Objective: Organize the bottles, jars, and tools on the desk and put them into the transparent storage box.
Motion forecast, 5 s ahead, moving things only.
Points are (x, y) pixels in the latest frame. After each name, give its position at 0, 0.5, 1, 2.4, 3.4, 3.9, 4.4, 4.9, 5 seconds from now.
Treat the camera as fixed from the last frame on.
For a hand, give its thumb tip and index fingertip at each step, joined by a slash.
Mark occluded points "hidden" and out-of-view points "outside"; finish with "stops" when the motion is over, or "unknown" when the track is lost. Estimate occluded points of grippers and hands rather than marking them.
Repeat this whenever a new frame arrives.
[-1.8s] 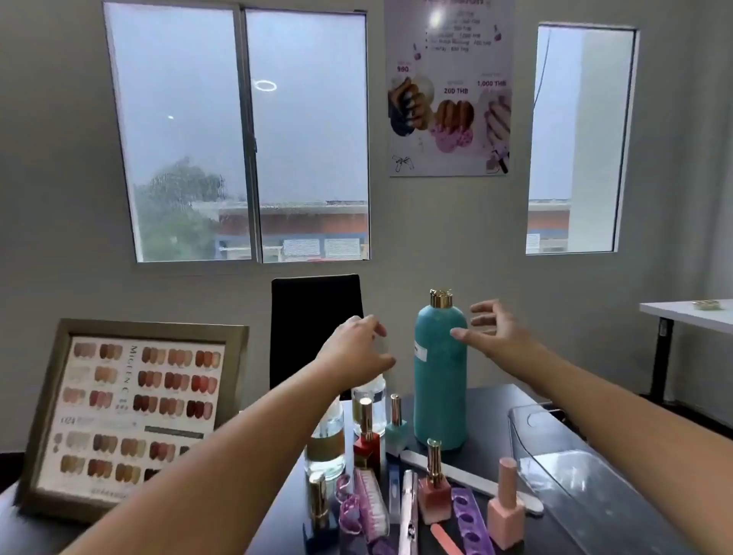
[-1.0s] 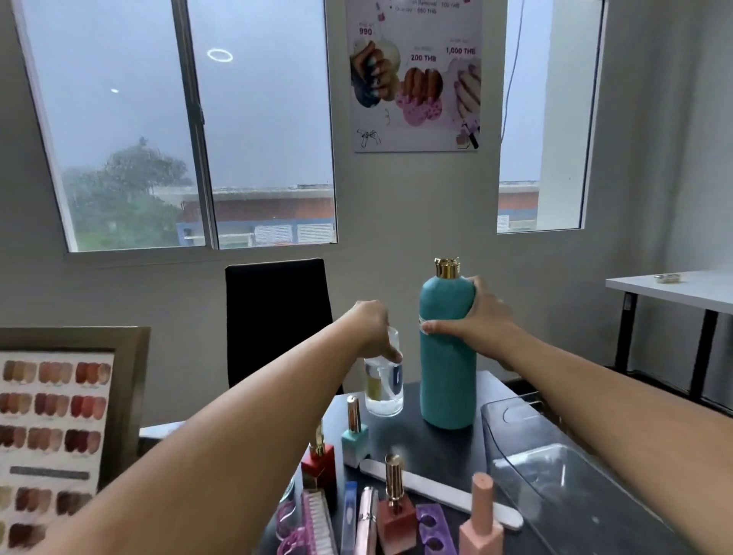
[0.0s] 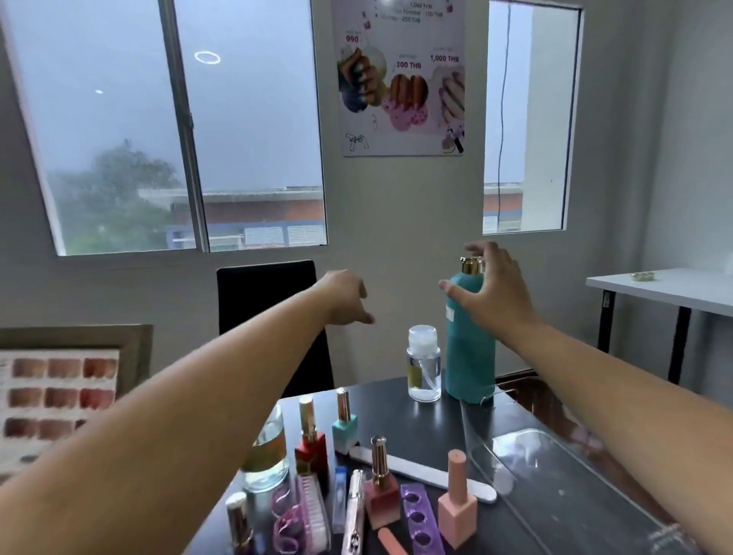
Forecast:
clear pump jar with gold label: (266, 453) (264, 440) (294, 373) (377, 383) stops
teal nail polish bottle: (345, 428) (345, 428) (380, 392) hidden (469, 401) stops
dusty rose nail polish bottle: (381, 492) (381, 492) (381, 492) (381, 492) (407, 395) (415, 403) stops
peach nail polish bottle: (457, 509) (457, 509) (457, 509) (457, 509) (441, 391) (443, 403) stops
navy nail polish bottle: (240, 532) (240, 532) (240, 532) (240, 532) (240, 532) (240, 532) (240, 532) (243, 541) (245, 505)
left hand: (378, 317)/(363, 292) (278, 402)/(270, 370) (310, 346)/(304, 320) (386, 406)/(381, 386) (408, 361)/(403, 355) (420, 365)/(409, 347) (307, 429)/(301, 396) (256, 494)/(248, 484) (258, 459)/(250, 451)
right hand: (440, 283)/(464, 251) (333, 395)/(325, 378) (384, 363)/(378, 360) (435, 435)/(429, 427) (438, 383)/(435, 369) (439, 375)/(438, 362) (325, 396)/(315, 378) (310, 412)/(308, 405) (319, 395)/(318, 391)

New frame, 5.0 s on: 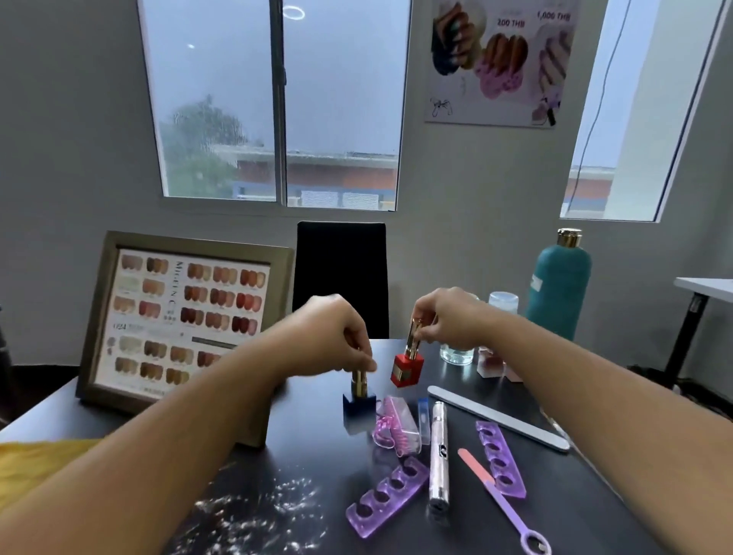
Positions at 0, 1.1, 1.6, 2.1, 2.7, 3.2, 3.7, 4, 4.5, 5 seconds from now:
red nail polish bottle: (407, 366) (506, 373) (503, 367) stops
navy nail polish bottle: (359, 403) (459, 366) stops
long white nail file: (497, 417) (497, 417) (497, 417) (490, 414) (487, 382) (689, 348) (717, 443) (718, 470) stops
pink nail brush: (395, 426) (395, 426) (395, 426) (395, 430) (385, 398) (587, 338) (611, 394) (606, 410) (606, 418) (606, 418)
left hand: (379, 366)/(370, 361) (480, 330)/(461, 315) (433, 345)/(416, 332) (406, 405)/(372, 410) (409, 392)/(383, 381) (599, 345)/(588, 313) (616, 405)/(601, 381) (607, 411)/(595, 380) (489, 362)/(480, 348) (465, 449)/(413, 432)
right hand: (415, 333)/(413, 330) (510, 334)/(516, 327) (486, 339)/(490, 335) (493, 409)/(493, 401) (479, 381)/(477, 375) (649, 344)/(655, 329) (672, 434)/(677, 424) (669, 426)/(672, 416) (551, 390)/(554, 390) (481, 454)/(517, 440)

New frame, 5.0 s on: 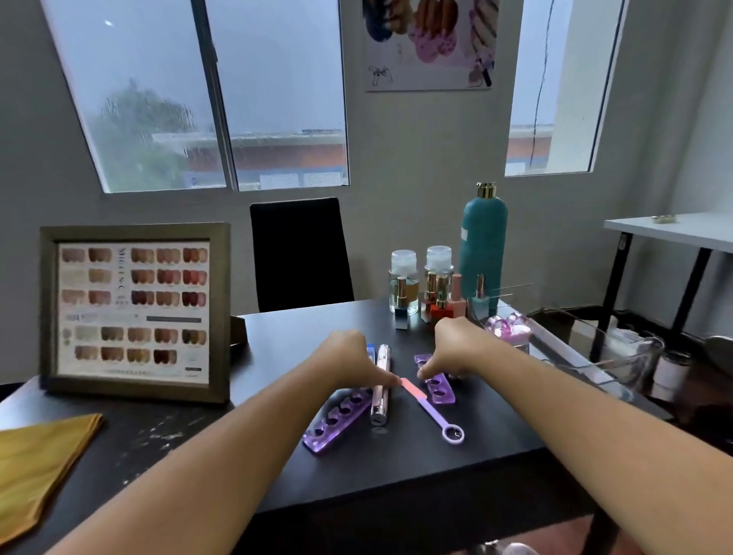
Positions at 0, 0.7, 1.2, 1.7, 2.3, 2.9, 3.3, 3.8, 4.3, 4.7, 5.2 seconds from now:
silver pen-shaped nail tool: (380, 385) (464, 295) (542, 332) (551, 366) (545, 369) stops
purple toe separator: (434, 379) (546, 287) (584, 348) (592, 371) stops
purple toe separator: (338, 419) (338, 419) (338, 419) (338, 419) (338, 419) (345, 420) (429, 325) (520, 319) (522, 348) stops
lilac ring-ended stick: (442, 421) (442, 421) (442, 421) (442, 421) (442, 421) (446, 417) (513, 300) (564, 329) (576, 380) stops
left hand: (402, 377)/(357, 370) (468, 292)/(442, 296) (549, 331)/(526, 323) (556, 347)/(525, 333) (400, 323)/(376, 321) (367, 426)/(334, 410) (446, 319)/(424, 322) (540, 316)/(516, 317) (530, 319)/(514, 314) (403, 310)/(391, 312) (377, 359)/(351, 360)
right hand: (416, 379)/(443, 362) (538, 285)/(544, 284) (574, 342)/(578, 341) (577, 339)/(579, 336) (450, 337)/(459, 334) (426, 419)/(444, 411) (501, 305)/(512, 307) (562, 339)/(572, 340) (566, 336)/(577, 336) (463, 327)/(471, 332) (401, 390)/(422, 384)

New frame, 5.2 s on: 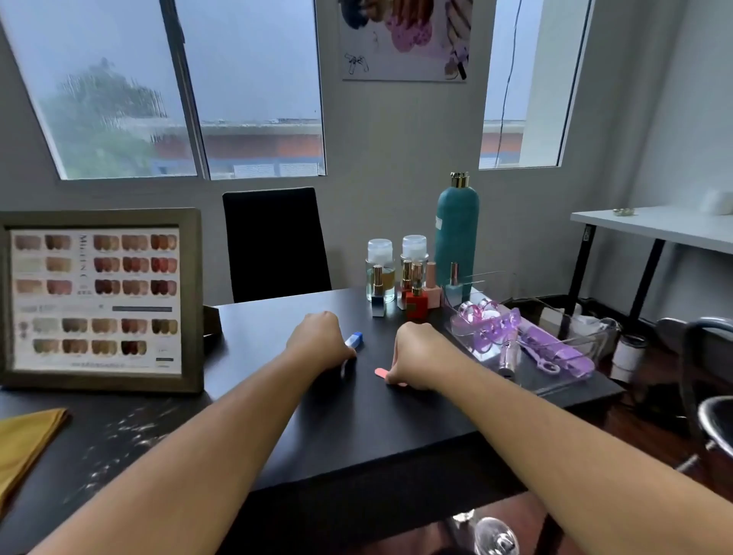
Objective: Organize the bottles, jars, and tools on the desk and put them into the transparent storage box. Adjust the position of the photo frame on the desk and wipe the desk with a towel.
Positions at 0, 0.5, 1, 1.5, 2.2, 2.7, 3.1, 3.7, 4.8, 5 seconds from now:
small pink nail file: (387, 375) (441, 311) (541, 322) (535, 360) hidden hidden hidden hidden hidden hidden
small clear tube with blue cap: (349, 347) (394, 291) (488, 298) hidden hidden hidden hidden hidden hidden hidden
framed nail color chart: (95, 300) (95, 300) (95, 300) (95, 300) (95, 300) (95, 300) (120, 306) (116, 298) (121, 300) (112, 301)
left hand: (354, 346)/(328, 347) (389, 299)/(378, 308) (483, 304)/(470, 303) (488, 318)/(470, 310) (296, 302)/(285, 281) (13, 357)/outside (24, 347)/(1, 308) outside outside outside
right hand: (377, 374)/(397, 368) (442, 321)/(452, 319) (547, 333)/(551, 324) (533, 336)/(538, 331) (334, 288)/(339, 291) (176, 325)/(208, 290) (183, 335)/(188, 325) (204, 311)/(200, 304) (236, 273)/(223, 281) (205, 319)/(189, 313)

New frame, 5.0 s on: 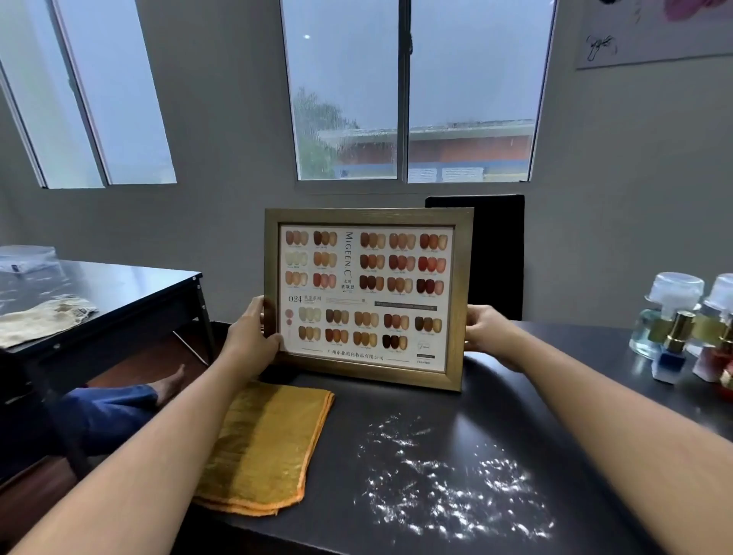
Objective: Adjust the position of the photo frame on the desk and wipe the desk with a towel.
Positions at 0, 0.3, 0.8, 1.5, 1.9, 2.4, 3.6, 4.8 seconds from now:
framed nail color chart: (365, 296) (358, 296) (358, 297) (380, 302) (384, 304) (388, 303) (358, 293) (362, 295)
left hand: (279, 333)/(272, 300) (278, 334)/(274, 301) (286, 327)/(287, 296) (333, 317)/(329, 285) (328, 317)/(329, 286) (324, 319)/(327, 289) (273, 333)/(274, 302) (265, 347)/(260, 305)
right hand: (444, 332)/(431, 324) (434, 336)/(429, 334) (453, 358)/(438, 352) (474, 364)/(474, 362) (478, 331)/(473, 327) (475, 334)/(471, 328) (452, 300)/(444, 306) (450, 340)/(447, 331)

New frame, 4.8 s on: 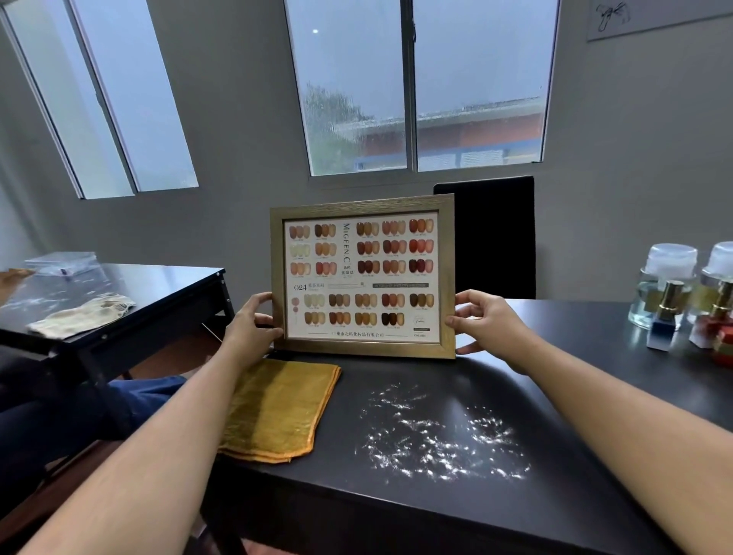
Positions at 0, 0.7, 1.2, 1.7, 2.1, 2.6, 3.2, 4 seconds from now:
yellow towel: (277, 406) (277, 406) (277, 406) (277, 406) (277, 406) (281, 402) (354, 368) (533, 432)
left hand: (280, 330)/(274, 293) (285, 330)/(274, 294) (287, 329)/(276, 291) (283, 332)/(272, 293) (263, 320)/(244, 292) (263, 374)/(257, 348) (317, 325)/(312, 327) (335, 387)/(328, 380)
right hand: (445, 317)/(442, 309) (443, 323)/(443, 312) (443, 327)/(443, 317) (441, 332)/(443, 323) (474, 287)/(493, 308) (307, 382)/(332, 365) (386, 327)/(381, 331) (437, 435)/(459, 388)

